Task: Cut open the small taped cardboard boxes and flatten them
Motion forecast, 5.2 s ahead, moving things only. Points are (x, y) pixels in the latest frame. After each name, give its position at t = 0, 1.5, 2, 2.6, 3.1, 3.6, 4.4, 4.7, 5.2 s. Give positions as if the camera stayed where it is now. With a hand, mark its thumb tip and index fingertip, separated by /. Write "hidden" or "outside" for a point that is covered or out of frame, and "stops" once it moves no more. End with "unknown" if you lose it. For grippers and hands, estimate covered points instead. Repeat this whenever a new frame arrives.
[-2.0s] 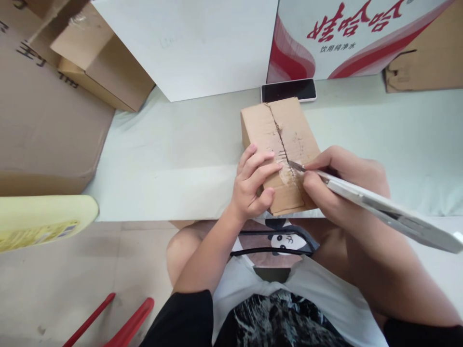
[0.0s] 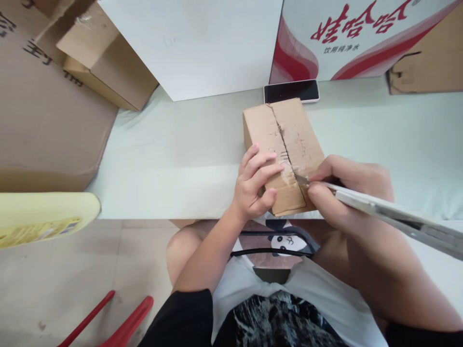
small brown cardboard box: (284, 154) (287, 155) (279, 153) (300, 156) (295, 155) (274, 177) (269, 174) (247, 179) (253, 189)
white utility knife: (387, 214) hidden (386, 207) (411, 191) (393, 166) (376, 193) (368, 174) (348, 158) (365, 153)
left hand: (274, 192)/(283, 169) (272, 193)/(280, 168) (259, 185)/(267, 161) (215, 171)/(201, 144) (203, 158)/(217, 181) (238, 187)/(208, 142) (217, 180)/(200, 143) (189, 170)/(184, 144) unknown

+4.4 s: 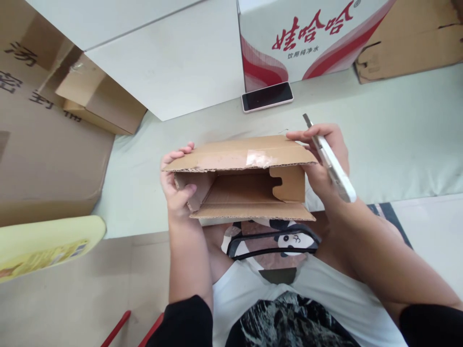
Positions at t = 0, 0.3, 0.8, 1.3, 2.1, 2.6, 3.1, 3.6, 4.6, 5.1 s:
small brown cardboard box: (245, 176) (230, 183) (237, 192) (237, 147) (242, 137) (243, 131) (245, 132) (251, 129) (248, 148) (238, 177)
white utility knife: (331, 164) (323, 150) (330, 145) (343, 139) (332, 162) (300, 171) (299, 171) (311, 165) (325, 150) (325, 158)
left hand: (198, 189)/(180, 157) (172, 184)/(166, 161) unknown
right hand: (293, 154)/(303, 139) (293, 142)/(300, 138) (294, 150)/(292, 163) (304, 142)/(303, 142) (298, 159)/(305, 145) (268, 175)/(290, 153) (271, 173)/(289, 153) (280, 161)/(295, 144) (292, 148)/(307, 140) (288, 161)/(299, 149)

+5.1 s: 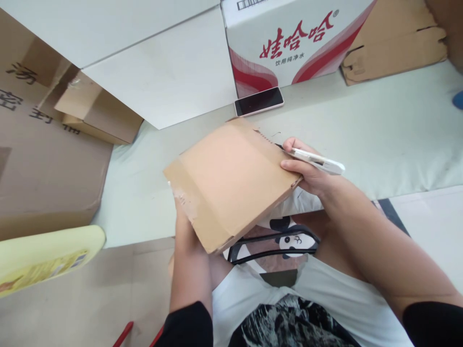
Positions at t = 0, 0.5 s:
white utility knife: (313, 160) (295, 166)

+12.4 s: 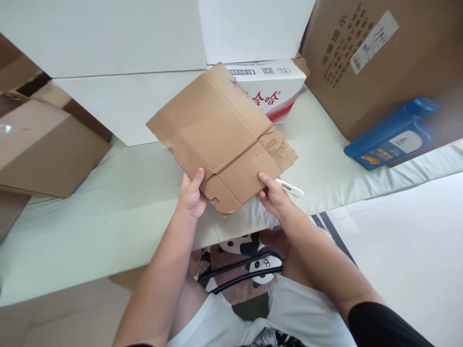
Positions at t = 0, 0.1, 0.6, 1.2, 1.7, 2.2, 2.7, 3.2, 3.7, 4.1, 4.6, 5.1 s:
small brown cardboard box: (221, 137) (227, 140) (387, 116) (304, 103) stops
white utility knife: (289, 187) (291, 189) (404, 204) (312, 155) (236, 203) (234, 204) (241, 198) (274, 172) (278, 170) (280, 169) (279, 173) (285, 175)
small brown cardboard box: (51, 143) (51, 143) (51, 143) (51, 143) (51, 143) (44, 153) (136, 190) (216, 173) (227, 174) (224, 177) (199, 158) (224, 167)
left hand: (206, 167)/(202, 162) (208, 168)/(203, 166) (210, 179)/(207, 183) (211, 178)/(208, 182) (162, 186)/(162, 191) (17, 163)/outside (80, 220)/(58, 226) (194, 182)/(175, 168) (194, 191)/(179, 172) (177, 191)/(180, 180) unknown
right hand: (257, 172)/(259, 173) (259, 173)/(262, 174) (376, 167)/(395, 178) (292, 143)/(299, 144) (229, 196)/(224, 195) (228, 197)/(223, 195) (230, 191)/(228, 187) (255, 164)/(265, 154) (253, 172)/(264, 157) (263, 159)/(265, 157) (255, 168)/(253, 165) (257, 173)/(260, 166)

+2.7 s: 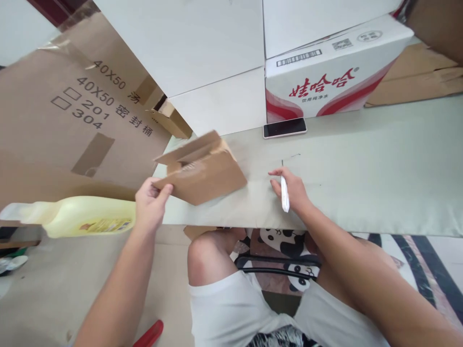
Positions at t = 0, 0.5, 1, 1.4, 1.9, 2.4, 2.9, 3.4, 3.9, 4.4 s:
white utility knife: (284, 190) (326, 166) (331, 165) (336, 164) (330, 168) (336, 169) (323, 163) (331, 167) (342, 173) (348, 180)
small brown cardboard box: (203, 170) (263, 163) (274, 165) (270, 167) (249, 148) (272, 158) (271, 162) (277, 186) (304, 206) (306, 206)
left hand: (175, 182)/(166, 183) (241, 167)/(228, 155) (239, 175)/(230, 158) (228, 173)/(231, 165) unknown
right hand: (273, 181)/(272, 177) (303, 156)/(317, 145) (300, 164)/(315, 149) (314, 150)/(319, 150) (300, 160)/(301, 157) (300, 164)/(307, 158) (288, 157)/(299, 153) unknown

